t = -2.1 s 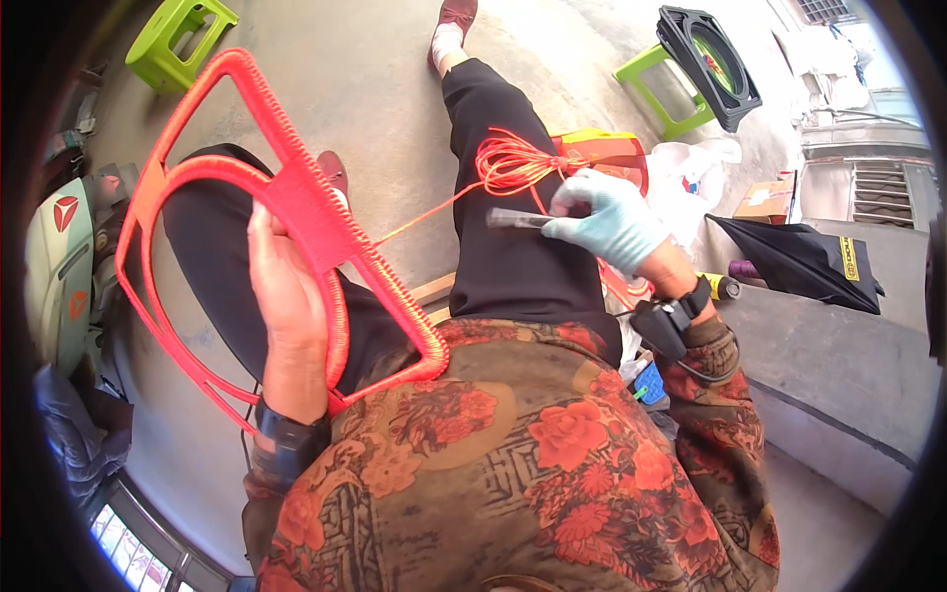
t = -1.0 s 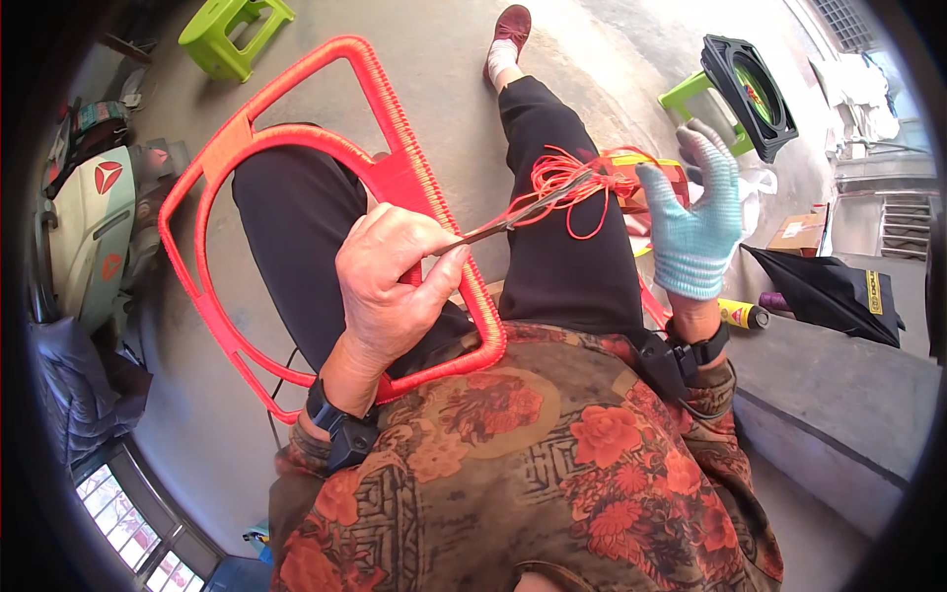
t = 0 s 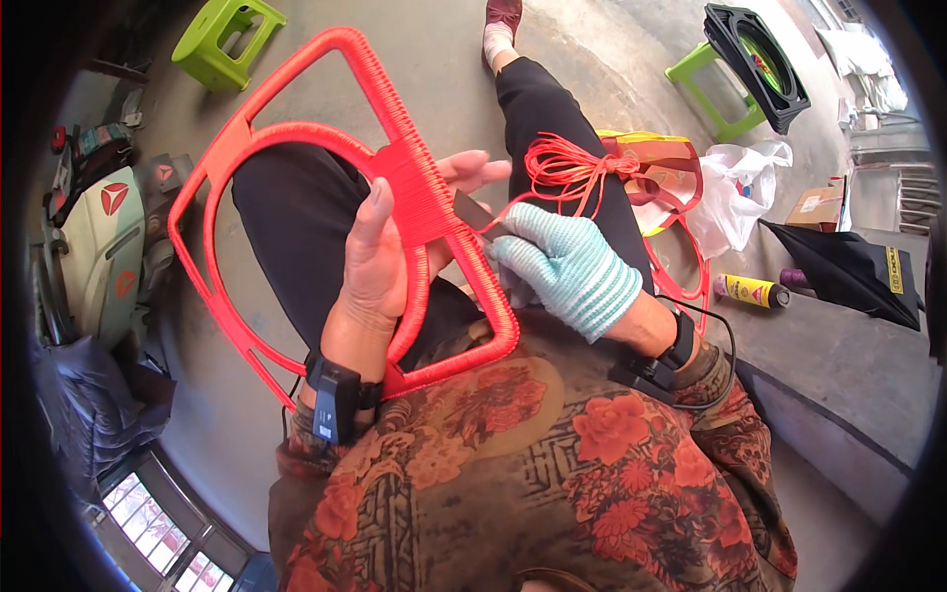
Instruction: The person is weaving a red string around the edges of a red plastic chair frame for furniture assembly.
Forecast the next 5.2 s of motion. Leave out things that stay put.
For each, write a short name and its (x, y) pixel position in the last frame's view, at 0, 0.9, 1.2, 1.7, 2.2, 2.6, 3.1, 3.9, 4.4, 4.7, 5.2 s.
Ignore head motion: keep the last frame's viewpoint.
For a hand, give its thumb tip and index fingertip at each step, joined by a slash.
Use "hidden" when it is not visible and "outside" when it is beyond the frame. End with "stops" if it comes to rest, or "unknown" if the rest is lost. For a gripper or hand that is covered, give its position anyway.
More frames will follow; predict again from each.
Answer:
red plastic chair frame: (337, 219) (347, 214) (344, 215) (341, 216) (349, 214) (346, 217) (331, 221) (495, 138) (695, 103) (796, 268) (723, 280)
bundle of red string: (574, 166) (574, 166) (574, 166) (574, 166) (529, 213) (618, 144) (601, 161) stops
flat metal blade tool: (478, 216) (502, 241) (502, 240) (516, 230) (632, 192) (702, 173) (676, 173) (596, 173) hidden hidden hidden
left hand: (369, 170)/(474, 157) (467, 229)/(476, 213) (472, 231)/(479, 225) (473, 227)/(468, 232) (464, 228)/(461, 217) (437, 212)/(433, 202) (452, 214)/(445, 206) (422, 363)/(446, 315) (444, 179)/(450, 155) (500, 210)/(499, 208) (489, 231)/(490, 224)
right hand: (499, 245)/(490, 244) (513, 238)/(504, 252) (513, 237)/(504, 252) (549, 244)/(545, 255) (569, 217)/(567, 182) (667, 178)/(666, 177) (658, 183)/(659, 177) (590, 182)/(558, 176) (778, 196)/(749, 176) (814, 295)/(802, 291) (752, 309)/(742, 312)

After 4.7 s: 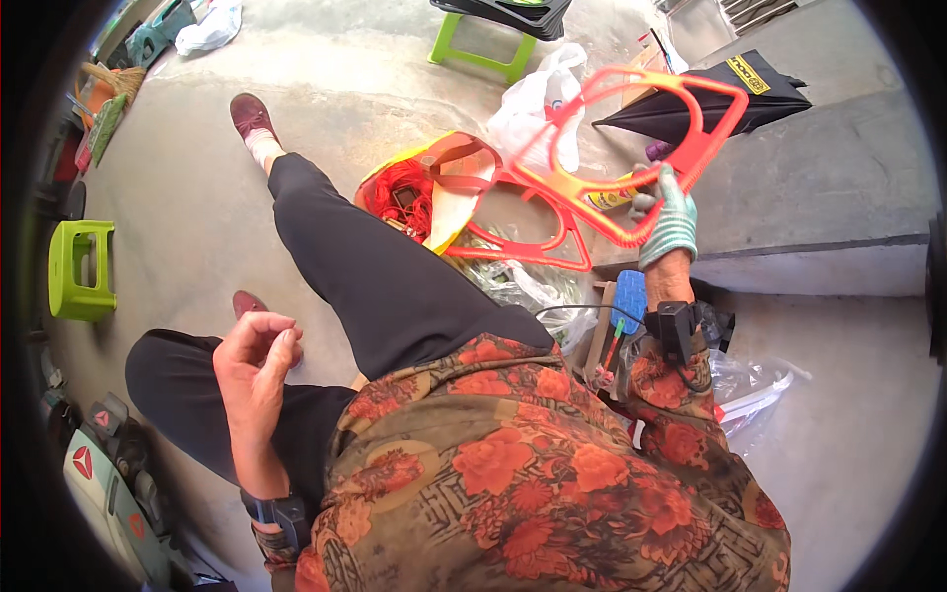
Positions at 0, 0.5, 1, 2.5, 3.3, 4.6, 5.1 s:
red plastic chair frame: (629, 152) (575, 209) (551, 211) (538, 207) stops
black plastic chair frame: (503, 9) (503, 9) (503, 9) outside (361, 3) (145, 430) (143, 438)
left hand: (288, 331)/(288, 329) (306, 342)/(303, 336) (306, 351)/(302, 343) (298, 358)/(295, 351) (211, 317)/(185, 284) (153, 439)/(153, 414) (158, 465)/(156, 442)
right hand: (663, 164)/(651, 168) (621, 214)/(615, 222) (573, 237)/(567, 239) (530, 39)/(540, 23) (443, 52)/(430, 29) (403, 185)/(408, 182) (404, 212)/(412, 206)

